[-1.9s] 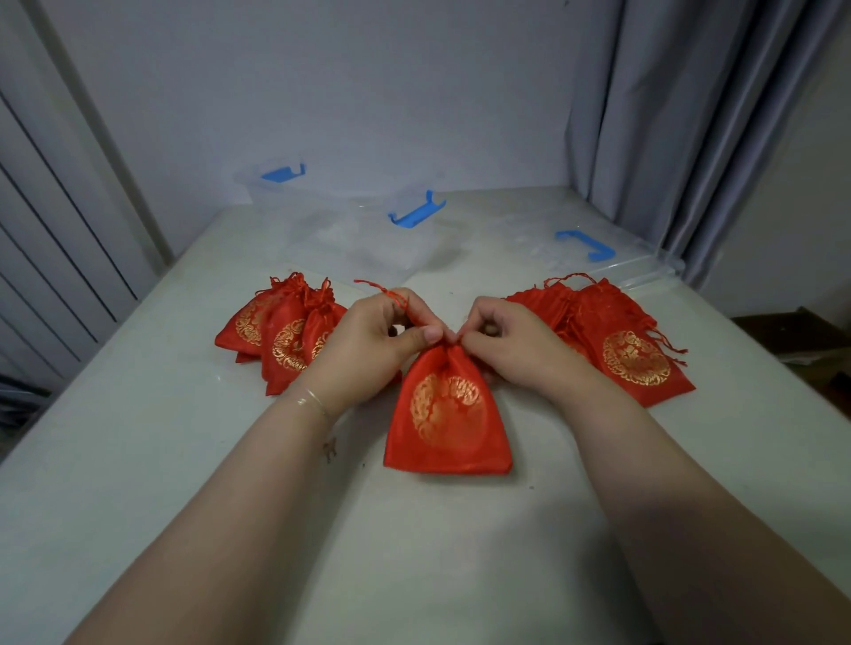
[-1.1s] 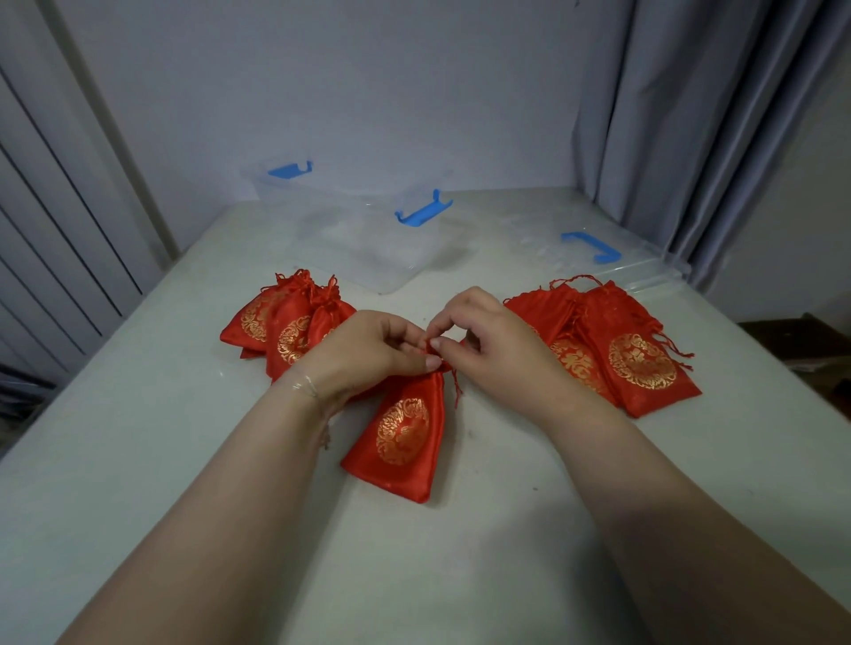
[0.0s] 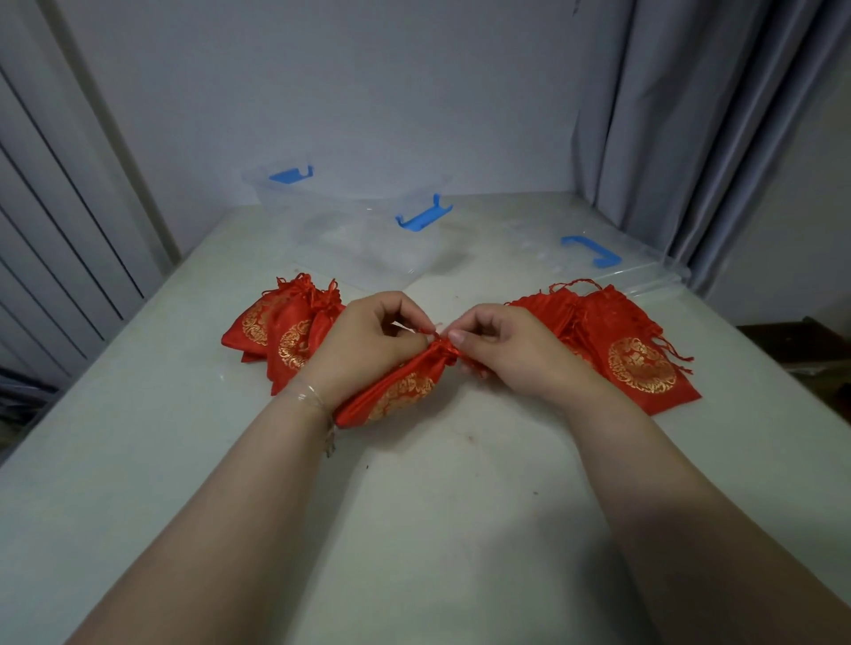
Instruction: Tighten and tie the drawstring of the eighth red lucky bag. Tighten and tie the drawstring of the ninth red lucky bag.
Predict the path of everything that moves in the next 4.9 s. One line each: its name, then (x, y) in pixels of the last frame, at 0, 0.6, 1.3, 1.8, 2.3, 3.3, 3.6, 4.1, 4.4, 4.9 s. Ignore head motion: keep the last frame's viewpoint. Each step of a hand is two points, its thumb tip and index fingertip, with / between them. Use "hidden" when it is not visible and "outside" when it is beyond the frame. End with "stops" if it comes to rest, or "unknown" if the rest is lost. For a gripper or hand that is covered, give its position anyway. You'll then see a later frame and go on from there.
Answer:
red drawstring lucky bag with gold emblem: (399, 391) (404, 396) (413, 399) (413, 388) (358, 347) (411, 400) (421, 397) (326, 336) (261, 357) (261, 357)
red drawstring lucky bag with gold emblem: hidden hidden hidden hidden (490, 350) (456, 311) (491, 291) (485, 285) (479, 277) (429, 350)
left hand: (430, 341)/(432, 333) (426, 340)/(433, 335) (445, 337)/(453, 329) (435, 321)/(427, 327) (331, 305)/(339, 290) (432, 329)/(411, 332) (419, 376)/(427, 286) (280, 312)/(299, 282) (392, 287)/(397, 282) (406, 313)/(419, 303)
right hand: (446, 333)/(442, 340) (442, 324)/(443, 333) (454, 340)/(450, 341) (463, 329)/(465, 327) (490, 318)/(493, 309) (478, 297)/(455, 282) (526, 270)/(506, 259) (525, 271)/(504, 252) (517, 267)/(500, 238) (480, 274)/(469, 259)

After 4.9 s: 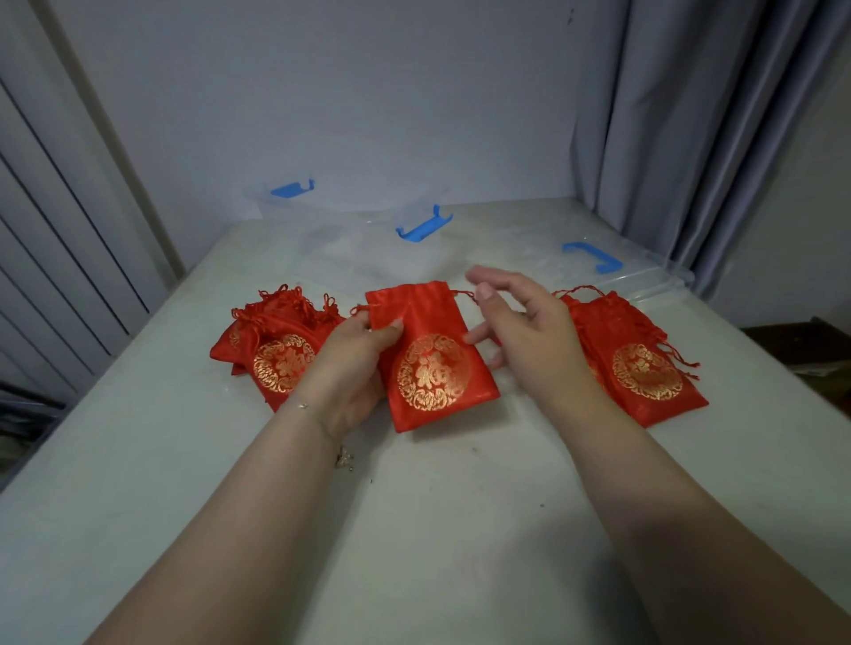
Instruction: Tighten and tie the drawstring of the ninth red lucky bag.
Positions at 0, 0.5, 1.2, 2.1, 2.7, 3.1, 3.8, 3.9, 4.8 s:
red drawstring lucky bag with gold emblem: (431, 362) (467, 419) (445, 380) (504, 411) (455, 440) (447, 437) (473, 391) (465, 385) (414, 427)
left hand: (408, 325)/(420, 314) (405, 322)/(440, 334) (340, 285)/(349, 260) (455, 318)/(456, 361) (449, 362)/(447, 354) (453, 345)/(458, 345) (422, 335)/(425, 329) (417, 331)/(416, 321) (435, 347)/(449, 331)
right hand: (480, 285)/(469, 270) (470, 326)/(466, 332) (497, 292)/(524, 330) (484, 346)/(498, 351) (438, 329)/(444, 352) (451, 344)/(432, 336) (487, 290)/(489, 323) (481, 309)/(487, 343) (444, 353)/(443, 340)

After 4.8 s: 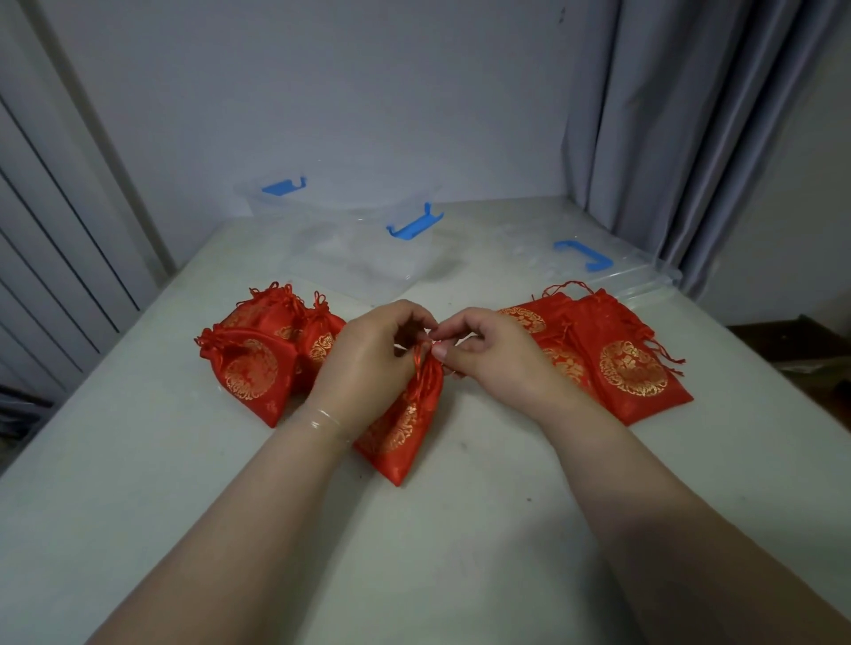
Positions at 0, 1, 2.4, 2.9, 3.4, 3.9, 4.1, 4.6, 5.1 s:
red drawstring lucky bag with gold emblem: (403, 423) (426, 403) (434, 417) (427, 432) (421, 424) (425, 425) (398, 411) (396, 415) (466, 423)
left hand: (424, 344)/(438, 328) (431, 329)/(432, 338) (438, 321)/(439, 339) (439, 361)/(437, 349) (437, 328)/(439, 334) (431, 323)/(441, 323) (429, 328)/(437, 329) (428, 344)/(422, 339) (438, 344)/(435, 329)
right hand: (433, 350)/(432, 337) (458, 336)/(463, 339) (453, 333)/(455, 332) (433, 345)/(426, 341) (445, 331)/(439, 345) (438, 336)/(437, 342) (439, 341)/(440, 340) (435, 346)/(445, 356) (438, 337)/(434, 348)

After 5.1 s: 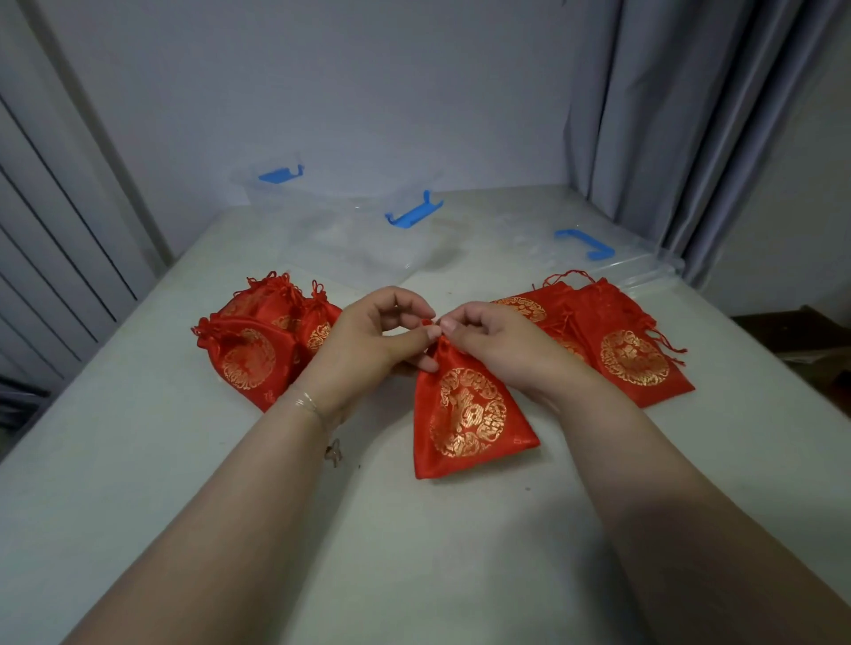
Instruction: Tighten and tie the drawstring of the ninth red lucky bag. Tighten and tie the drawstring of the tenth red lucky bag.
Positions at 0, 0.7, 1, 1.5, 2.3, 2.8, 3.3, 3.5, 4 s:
red drawstring lucky bag with gold emblem: (465, 412) (411, 411) (418, 401) (422, 386) (399, 384) (329, 325) (313, 334) stops
red drawstring lucky bag with gold emblem: (527, 307) (527, 307) (527, 307) (527, 307) (527, 307) (514, 309) (450, 293) (415, 335) (420, 337)
left hand: (437, 333)/(434, 318) (429, 340)/(442, 332) (436, 332)/(445, 327) (434, 328)/(442, 323) (441, 336)/(415, 346) (347, 331)/(337, 317) (372, 268)/(432, 326) (378, 283)/(429, 319) (403, 346)/(421, 308)
right hand: (437, 326)/(433, 337) (432, 323)/(449, 341) (447, 316)/(464, 329) (449, 336)/(436, 330) (455, 305)/(452, 293) (513, 336)/(525, 305) (483, 284)/(474, 272) (461, 337)/(434, 341) (500, 269)/(497, 257)

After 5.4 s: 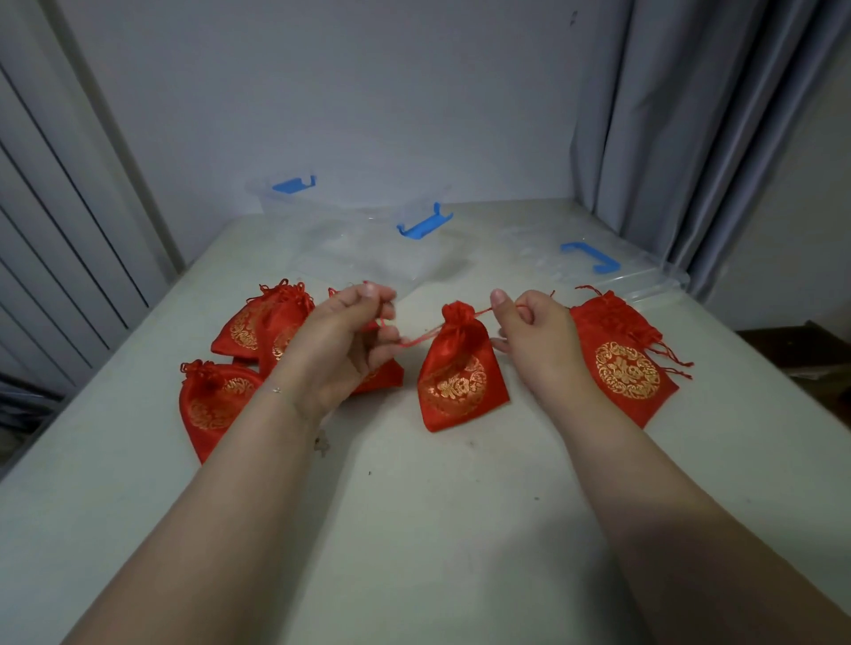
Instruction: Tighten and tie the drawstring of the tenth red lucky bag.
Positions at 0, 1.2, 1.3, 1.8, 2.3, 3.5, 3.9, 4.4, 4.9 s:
red drawstring lucky bag with gold emblem: (459, 378) (490, 422) (477, 413) (431, 444) (421, 450) (449, 447) (465, 437) (476, 435) (469, 434)
left hand: (377, 286)/(391, 293) (455, 349)/(457, 345) (459, 362)/(457, 344) (436, 345)/(462, 343) (428, 322)/(455, 317) (429, 310)/(418, 358) (418, 306)/(442, 356) (447, 367)/(456, 344) (437, 363)/(449, 349)
right hand: (494, 288)/(522, 322) (459, 334)/(469, 357) (456, 328)/(462, 355) (470, 308)/(453, 313) (439, 347)/(440, 351) (452, 314)/(445, 333) (481, 299)/(469, 319) (461, 311)/(454, 337) (450, 365)/(448, 372)

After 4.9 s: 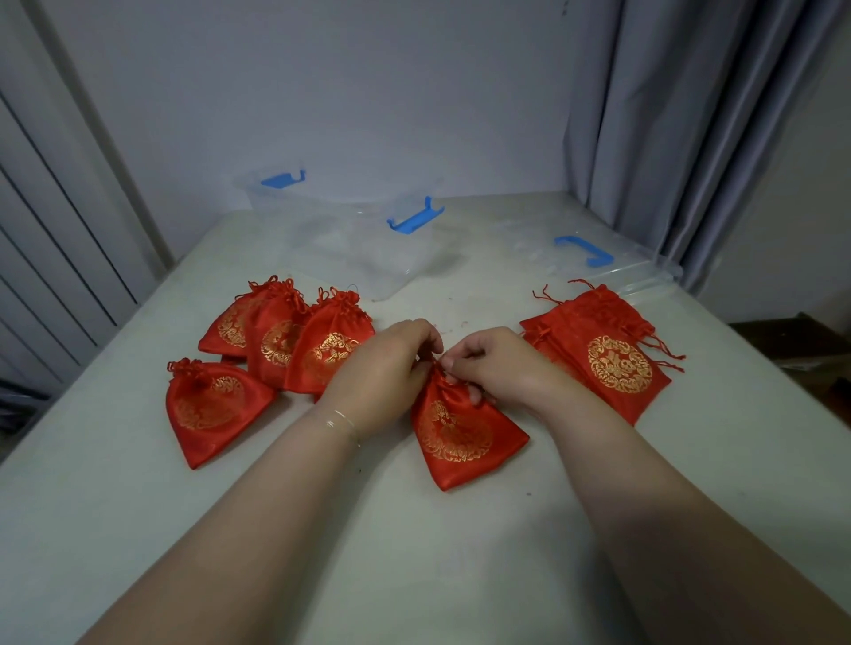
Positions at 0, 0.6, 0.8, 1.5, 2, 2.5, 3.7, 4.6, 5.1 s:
red drawstring lucky bag with gold emblem: (460, 431) (460, 432) (458, 434) (441, 421) (499, 426) (416, 421) (402, 414) (401, 395) (398, 405)
left hand: (428, 359)/(440, 345) (440, 350)/(434, 343) (441, 353)/(440, 345) (393, 351)/(401, 362) (444, 351)/(447, 374) (427, 350)/(428, 341) (430, 329)/(436, 328) (429, 344)/(426, 332) (417, 340)/(424, 339)
right hand: (442, 361)/(439, 368) (446, 344)/(438, 343) (446, 358)/(436, 356) (481, 356)/(470, 364) (468, 361)/(460, 365) (431, 335)/(434, 345) (442, 327)/(424, 327) (442, 340)/(436, 345) (434, 333)/(434, 341)

